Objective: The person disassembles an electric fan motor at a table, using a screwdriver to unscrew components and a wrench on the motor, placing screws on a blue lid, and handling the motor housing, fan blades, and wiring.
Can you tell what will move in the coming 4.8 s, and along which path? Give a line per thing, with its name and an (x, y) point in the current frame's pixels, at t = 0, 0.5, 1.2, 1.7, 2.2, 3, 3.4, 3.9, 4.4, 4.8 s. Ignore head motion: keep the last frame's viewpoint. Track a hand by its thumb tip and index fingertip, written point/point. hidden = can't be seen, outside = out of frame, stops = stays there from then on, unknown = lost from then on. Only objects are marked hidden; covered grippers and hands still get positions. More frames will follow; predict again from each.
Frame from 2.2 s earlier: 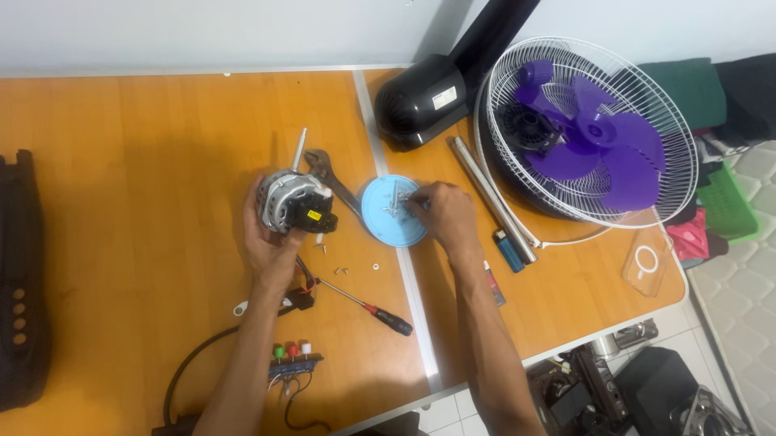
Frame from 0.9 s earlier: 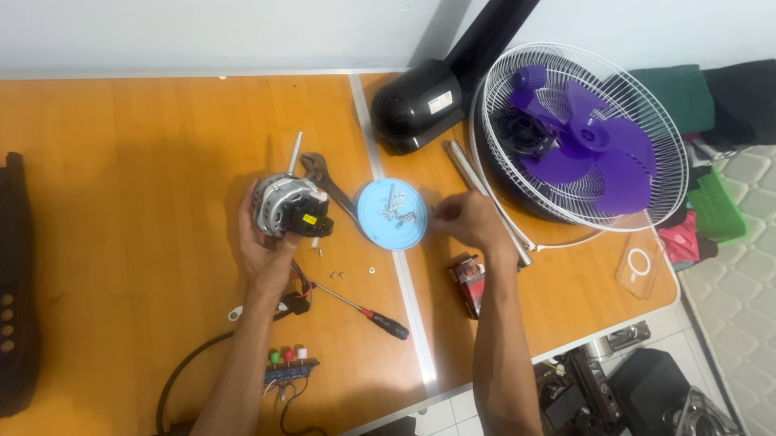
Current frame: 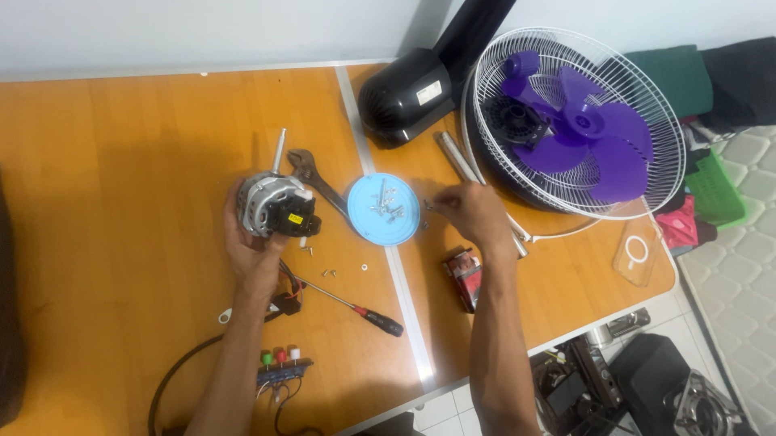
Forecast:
right hand: (439, 206)/(438, 198) (446, 204)/(442, 195) (449, 234)/(448, 220) (455, 220)/(446, 197) (447, 221)/(442, 211) (462, 223)/(454, 212) (454, 216)/(446, 207) (443, 211)/(436, 198) (449, 227)/(447, 218) (458, 212)/(451, 201)

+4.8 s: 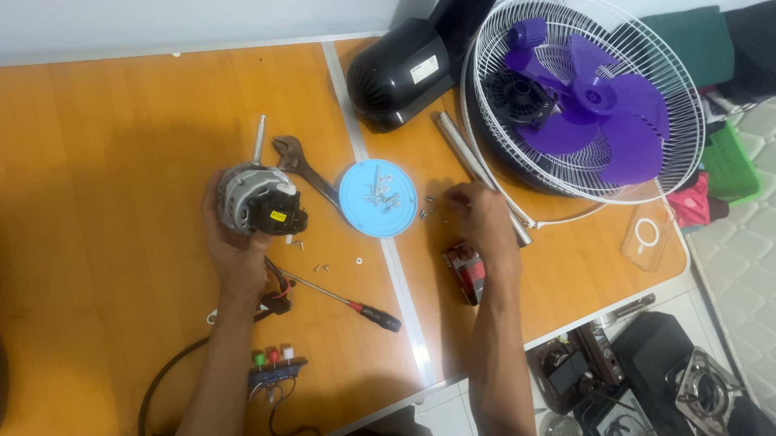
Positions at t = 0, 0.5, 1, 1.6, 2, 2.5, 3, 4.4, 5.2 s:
silver fan motor with black gearbox: (259, 202) (260, 202) (259, 203) (261, 202) (261, 201) (262, 201) (259, 201) (110, 246) (137, 246)
left hand: (274, 224)/(221, 173) (274, 223)/(221, 172) (274, 222)/(221, 172) (276, 222)/(221, 174) (276, 222)/(220, 174) (275, 223)/(220, 176) (279, 221)/(225, 175) (100, 295)/(6, 280) (151, 283)/(63, 262)
right hand: (456, 203)/(449, 190) (430, 206)/(425, 196) (444, 204)/(443, 195) (443, 220)/(436, 208) (438, 217)/(431, 207) (421, 238)/(420, 228) (454, 226)/(451, 211) (175, 411)/(170, 352) (272, 374)/(257, 349)

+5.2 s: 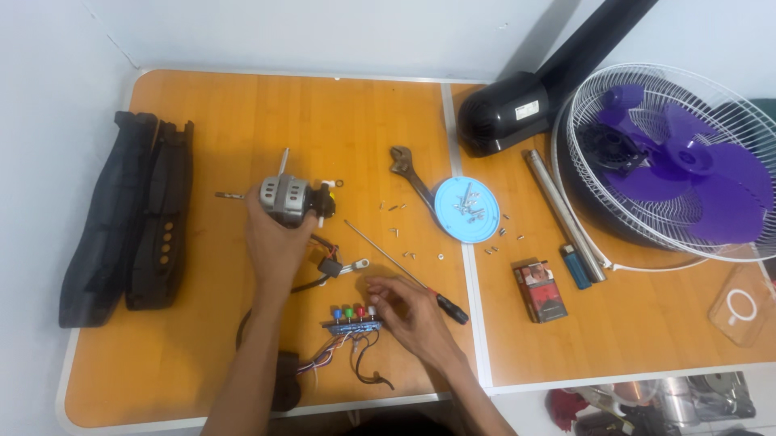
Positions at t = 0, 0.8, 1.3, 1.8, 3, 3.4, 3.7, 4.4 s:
left hand: (313, 213)/(270, 184) (441, 197)/(444, 186) (477, 190)/(477, 174) (476, 189)/(478, 163) (485, 212)/(483, 207) (477, 205)/(484, 194) (466, 203)/(466, 198) (412, 238)/(411, 231)
right hand: (377, 302)/(369, 281) (535, 223)/(532, 211) (509, 219)/(499, 189) (521, 203)/(506, 185) (533, 201)/(530, 190) (492, 210)/(495, 204) (484, 214)/(487, 209) (468, 216)/(474, 211)

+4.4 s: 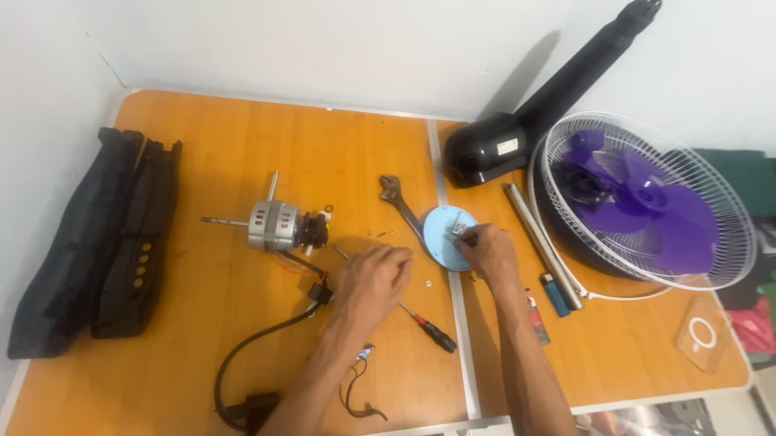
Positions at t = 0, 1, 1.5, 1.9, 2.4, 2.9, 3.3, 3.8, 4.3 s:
left hand: (409, 261)/(408, 254) (463, 230)/(466, 230) (459, 240)/(466, 234) (409, 218)/(417, 217) (366, 220)/(363, 225) (498, 237)/(510, 233) (483, 254)/(493, 249) (483, 268)/(486, 265) (486, 254)/(486, 248)
right hand: (457, 243)/(463, 238) (475, 243)/(475, 236) (480, 246)/(479, 237) (491, 240)/(491, 230) (507, 238)/(506, 227) (524, 258)/(526, 254) (525, 256)/(525, 252) (512, 268)/(510, 257) (526, 243)/(521, 230)

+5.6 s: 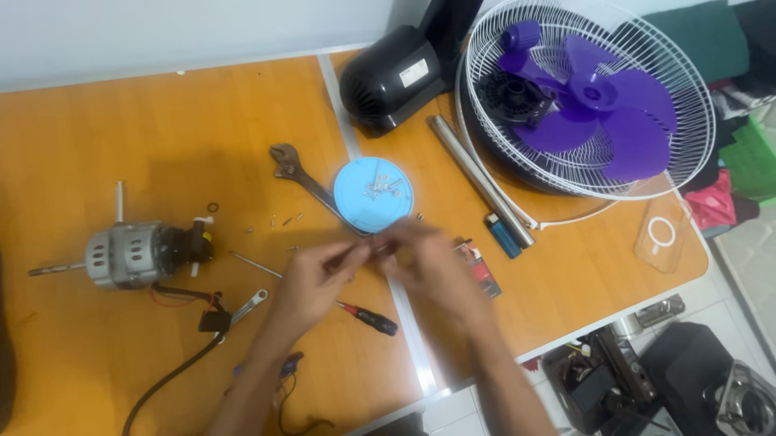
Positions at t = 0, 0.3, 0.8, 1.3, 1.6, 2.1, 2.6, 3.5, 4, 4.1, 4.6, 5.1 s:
silver fan motor with black gearbox: (141, 253) (141, 253) (141, 253) (137, 258) (135, 257) (141, 250) (118, 254) (59, 304) (54, 287) (57, 288) (67, 285) (86, 282)
small silver screw: (372, 246) (304, 284) (283, 254) (287, 257) (203, 257) (162, 254) (127, 267) hidden hidden hidden hidden hidden
left hand: (364, 255)/(367, 248) (300, 288)/(306, 278) (229, 267)/(236, 254) (102, 274)/(62, 248) (143, 291)/(16, 261) (141, 277)/(36, 247) (115, 288)/(21, 250) (17, 361)/outside (10, 345)/outside (15, 341)/outside (14, 345)/outside (34, 338)/outside
right hand: (388, 265)/(380, 247) (301, 303)/(303, 284) (287, 258)/(288, 247) (296, 265)/(295, 254) (210, 262)/(213, 251) (166, 260)/(166, 252) (133, 270)/(128, 259) outside outside outside outside (252, 320)/(251, 308)

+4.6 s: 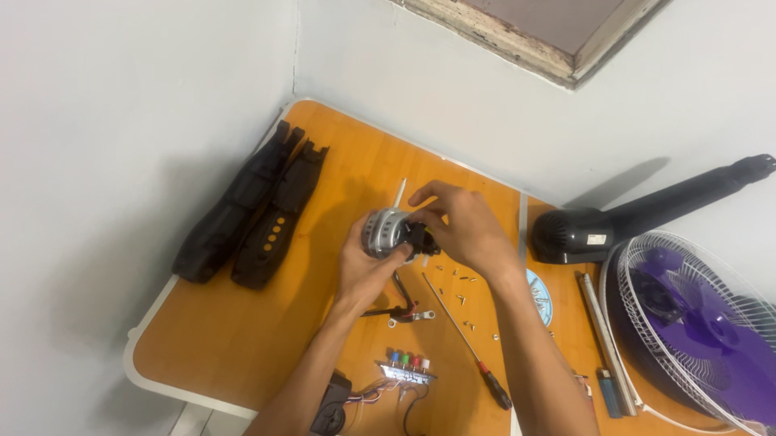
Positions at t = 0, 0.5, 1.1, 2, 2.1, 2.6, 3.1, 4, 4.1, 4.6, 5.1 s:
silver fan motor with black gearbox: (393, 234) (389, 238) (398, 245) (402, 249) (403, 250) (399, 250) (399, 247) stops
screwdriver with red and black handle: (470, 349) (469, 342) (496, 260) (460, 240) (460, 242) (449, 247) (482, 235) (463, 234) stops
left hand: (406, 247)/(379, 212) (398, 250)/(375, 218) (412, 258)/(394, 219) (422, 264)/(404, 225) (422, 264)/(404, 225) (419, 263)/(401, 225) (416, 260)/(400, 222) (422, 264)/(403, 224) (421, 265)/(404, 223) stops
right hand: (424, 215)/(418, 205) (457, 321)/(458, 314) (467, 251)/(465, 238) (428, 248)/(433, 238) (427, 251)/(433, 243) (428, 254)/(431, 250) (454, 243)/(464, 247) (435, 249)/(429, 239) (436, 248)/(428, 239) (434, 248)/(438, 237) (437, 241)/(434, 235)

